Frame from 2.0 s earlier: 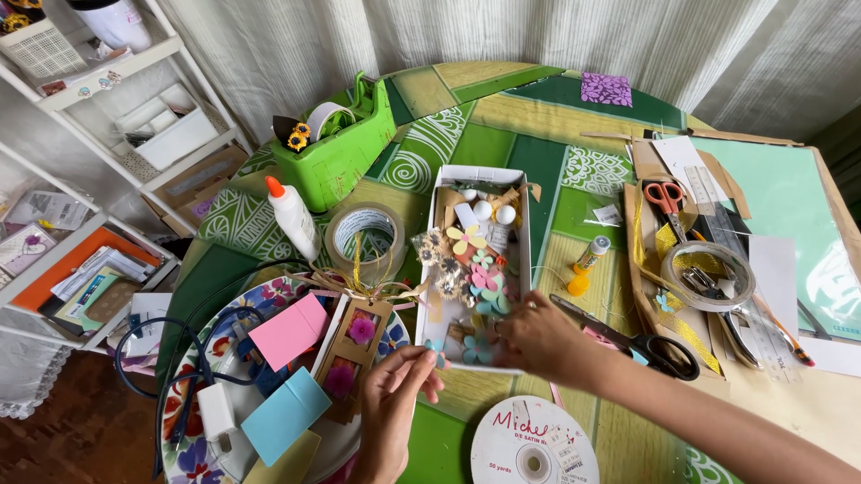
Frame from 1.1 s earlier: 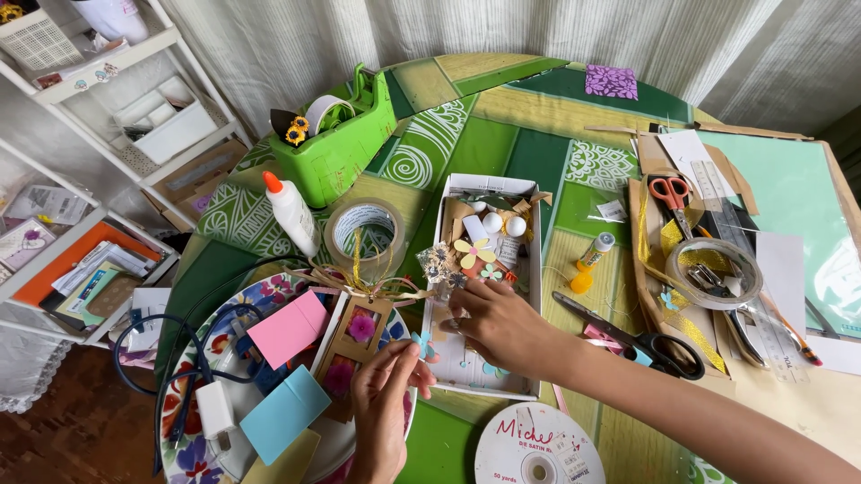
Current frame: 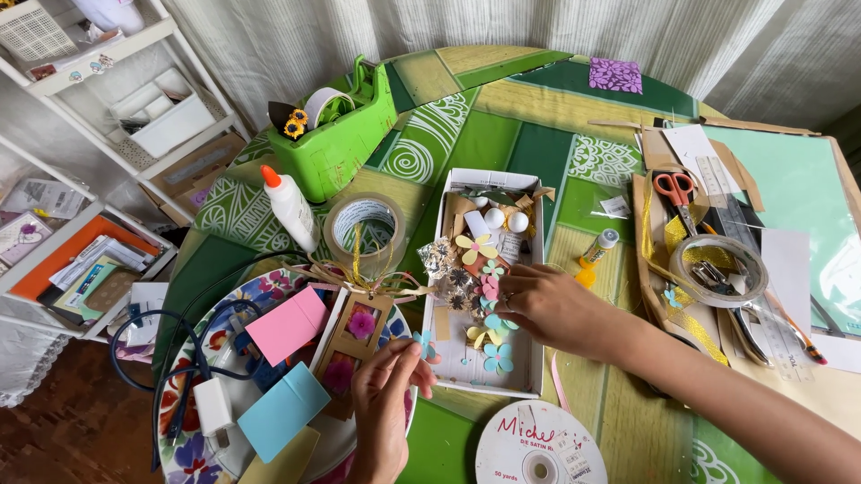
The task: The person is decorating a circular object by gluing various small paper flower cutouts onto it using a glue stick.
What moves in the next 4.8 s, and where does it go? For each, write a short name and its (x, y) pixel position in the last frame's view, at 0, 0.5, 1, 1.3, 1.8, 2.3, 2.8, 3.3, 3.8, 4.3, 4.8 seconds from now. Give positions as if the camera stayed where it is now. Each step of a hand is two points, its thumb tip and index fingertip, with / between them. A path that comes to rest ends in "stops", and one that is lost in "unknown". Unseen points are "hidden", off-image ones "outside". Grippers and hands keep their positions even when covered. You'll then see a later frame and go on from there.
small blue paper flower: (424, 344) (426, 345) (429, 342) (434, 345) stops
left hand: (415, 349)/(429, 362) (417, 349)/(431, 360) (419, 352)/(435, 354) (425, 354)/(436, 354) stops
right hand: (496, 322)/(506, 321) (538, 310)/(519, 329) (532, 328)/(493, 340) (517, 419)/(518, 400) (532, 431)/(542, 429) (526, 426)/(538, 419) (494, 381)/(451, 384) (472, 360)/(448, 373) (456, 371)/(463, 367) (467, 359)/(460, 366) (449, 377)/(479, 380)

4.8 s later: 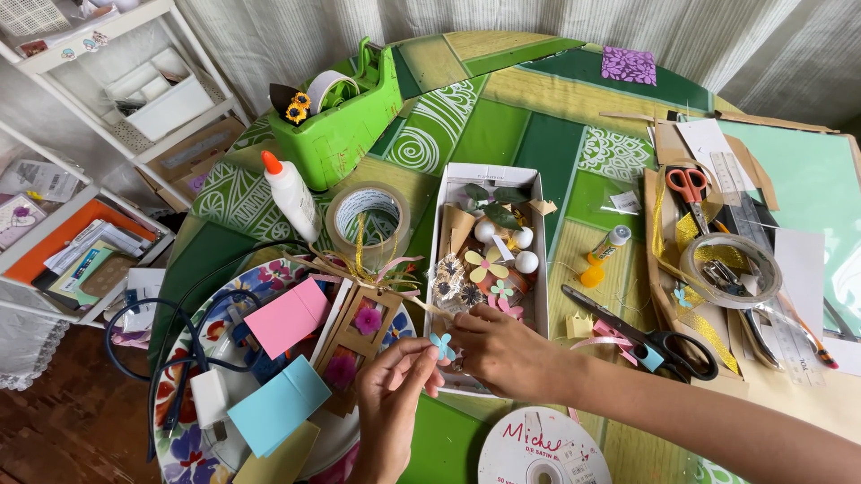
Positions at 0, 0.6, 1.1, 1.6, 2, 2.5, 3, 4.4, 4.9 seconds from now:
small blue paper flower: (443, 346) (440, 344) (446, 341) (453, 347) (450, 345) (452, 351) (454, 354) (452, 368) (454, 370)
glue stick with orange base: (608, 246) (608, 246) (608, 246) (608, 246) (608, 246) (608, 246) (608, 246) (536, 376) (534, 379)
left hand: (433, 352)/(445, 357) (429, 348)/(442, 354) (437, 352)/(449, 350) (444, 355)/(455, 349) (449, 359)/(456, 351) (451, 363)/(457, 361) (455, 364)/(457, 364) (460, 381)/(451, 387) (461, 384)/(448, 386)
right hand: (452, 372)/(483, 376) (467, 360)/(451, 363) (481, 356)/(472, 347) (486, 359)/(450, 350) (488, 359)/(450, 350) (465, 354)/(455, 344) (549, 331)/(542, 314) (534, 394)/(527, 361) (528, 404)/(522, 364)

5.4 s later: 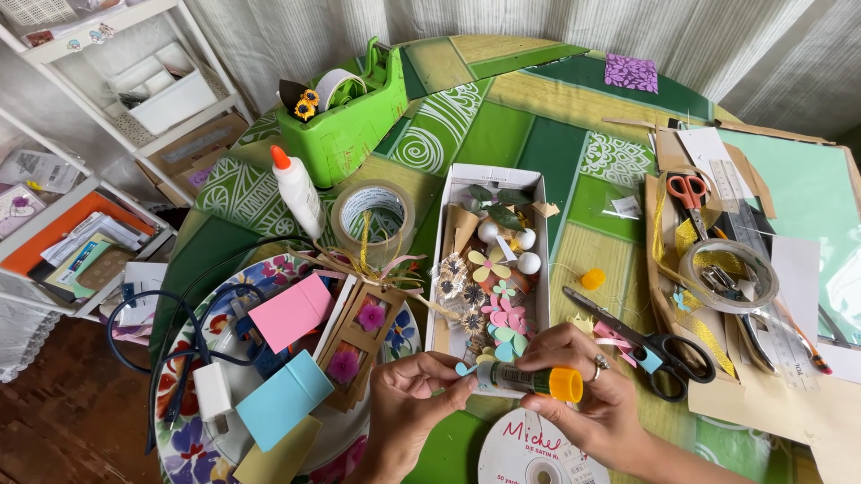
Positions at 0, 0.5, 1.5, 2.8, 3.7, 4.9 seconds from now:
small blue paper flower: (465, 368) (465, 369) (465, 365) (458, 361) (479, 368) (493, 374)
glue stick with orange base: (530, 380) (531, 380) (617, 246) (601, 235) stops
left hand: (474, 387)/(463, 381) (475, 386)/(462, 386) (472, 380)/(458, 386) (470, 373)/(454, 381) (483, 385)/(479, 381) (490, 389)/(495, 384)
right hand: (525, 404)/(523, 366) (518, 405)/(523, 364) (625, 258)/(636, 266) (622, 248)/(659, 198) (508, 379)/(510, 369) (498, 380)/(502, 376)

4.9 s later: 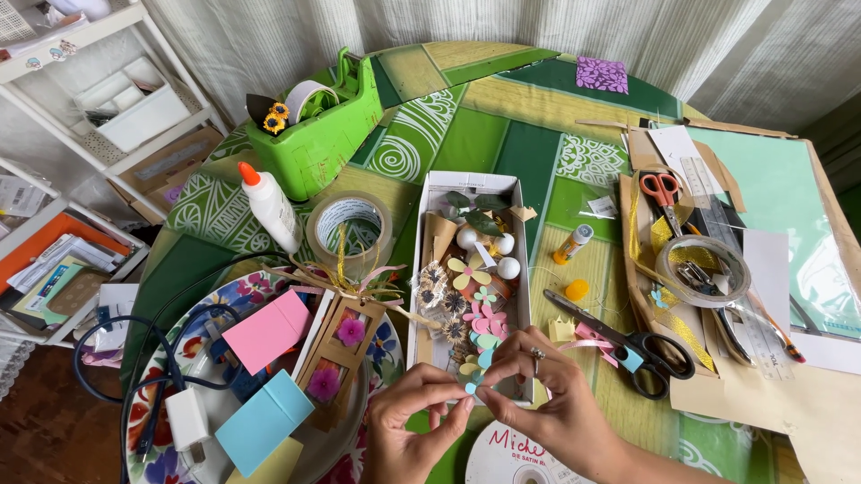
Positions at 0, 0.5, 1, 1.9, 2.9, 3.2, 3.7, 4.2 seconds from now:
small blue paper flower: (474, 387) (475, 385) (473, 398) (472, 392) (516, 284) (526, 260) (484, 297) (470, 278)
left hand: (472, 403)/(477, 398) (467, 394)/(474, 396) (471, 397)/(477, 398) (473, 399)/(480, 405) (478, 400)/(471, 404) (458, 381)/(448, 402) (461, 385)/(452, 406) (399, 360)/(407, 364)
right hand: (479, 394)/(482, 389) (487, 378)/(487, 386) (480, 393)/(484, 401) (480, 388)/(486, 396) (499, 291)/(499, 290) (516, 275)/(513, 266) (499, 293)/(489, 288) (535, 318)/(490, 306)

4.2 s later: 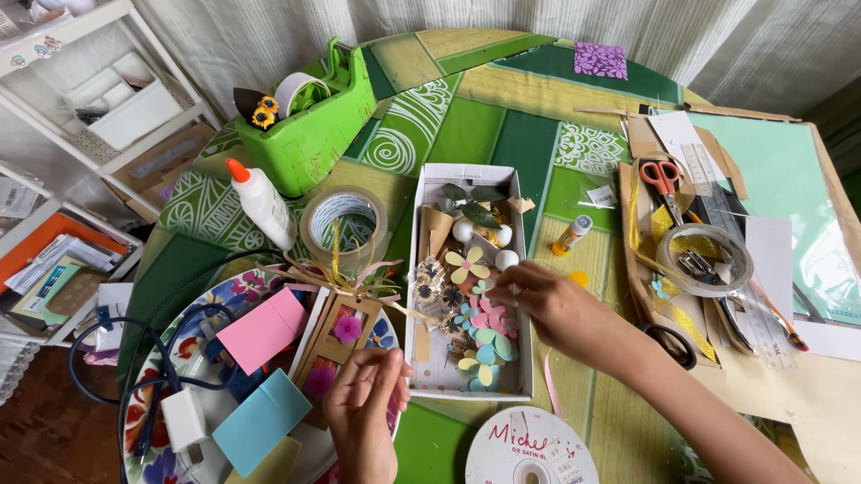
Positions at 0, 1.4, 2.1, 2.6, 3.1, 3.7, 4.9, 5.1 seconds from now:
white cardboard box of craft decorations: (468, 280) (468, 280) (480, 281) (517, 270) (523, 264) (468, 291) stops
left hand: (394, 360)/(402, 364) (470, 399)/(470, 392) (475, 413)/(473, 410) (481, 416)/(474, 428) (485, 418)/(473, 420) (472, 418)/(471, 418) (447, 386)/(456, 365) (450, 387)/(460, 367)
right hand: (533, 314)/(487, 302) (490, 299)/(482, 286) (512, 316)/(499, 298) (495, 388)/(488, 394) (498, 344)/(514, 349) (518, 349)/(515, 344) (487, 378)/(469, 360) (479, 362)/(476, 356)

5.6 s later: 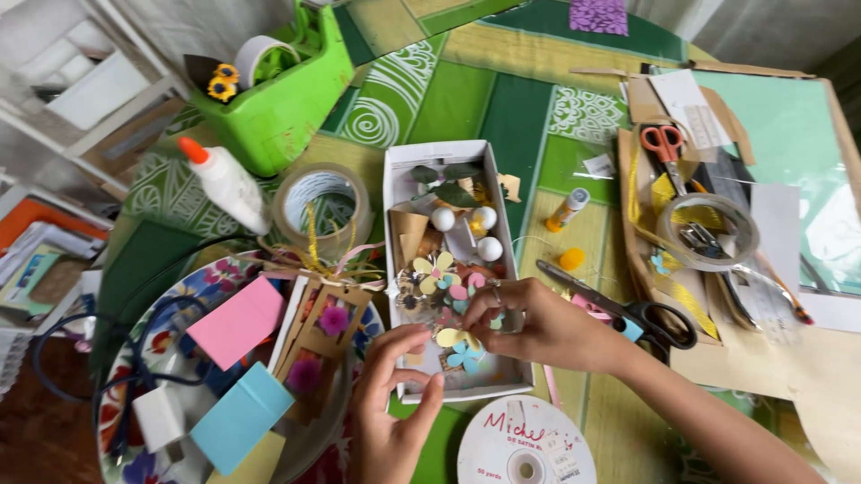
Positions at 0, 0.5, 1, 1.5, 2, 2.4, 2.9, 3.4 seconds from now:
pale yellow paper flower: (455, 339) (446, 365) (457, 370) (447, 372) (444, 395) (459, 388) (442, 370) (445, 359)
left hand: (439, 374)/(433, 337) (454, 379)/(445, 371) (463, 385)/(458, 381) (446, 376)/(456, 384) (457, 386)/(453, 401) (460, 388)/(456, 402) (444, 377)/(452, 373) (453, 385)/(446, 387)
right hand: (473, 338)/(461, 336) (458, 365)/(458, 363) (450, 369)/(453, 365) (459, 370)/(449, 365) (451, 381)/(442, 378) (458, 353)/(454, 354) (450, 373)/(442, 359) (466, 347)/(454, 347)

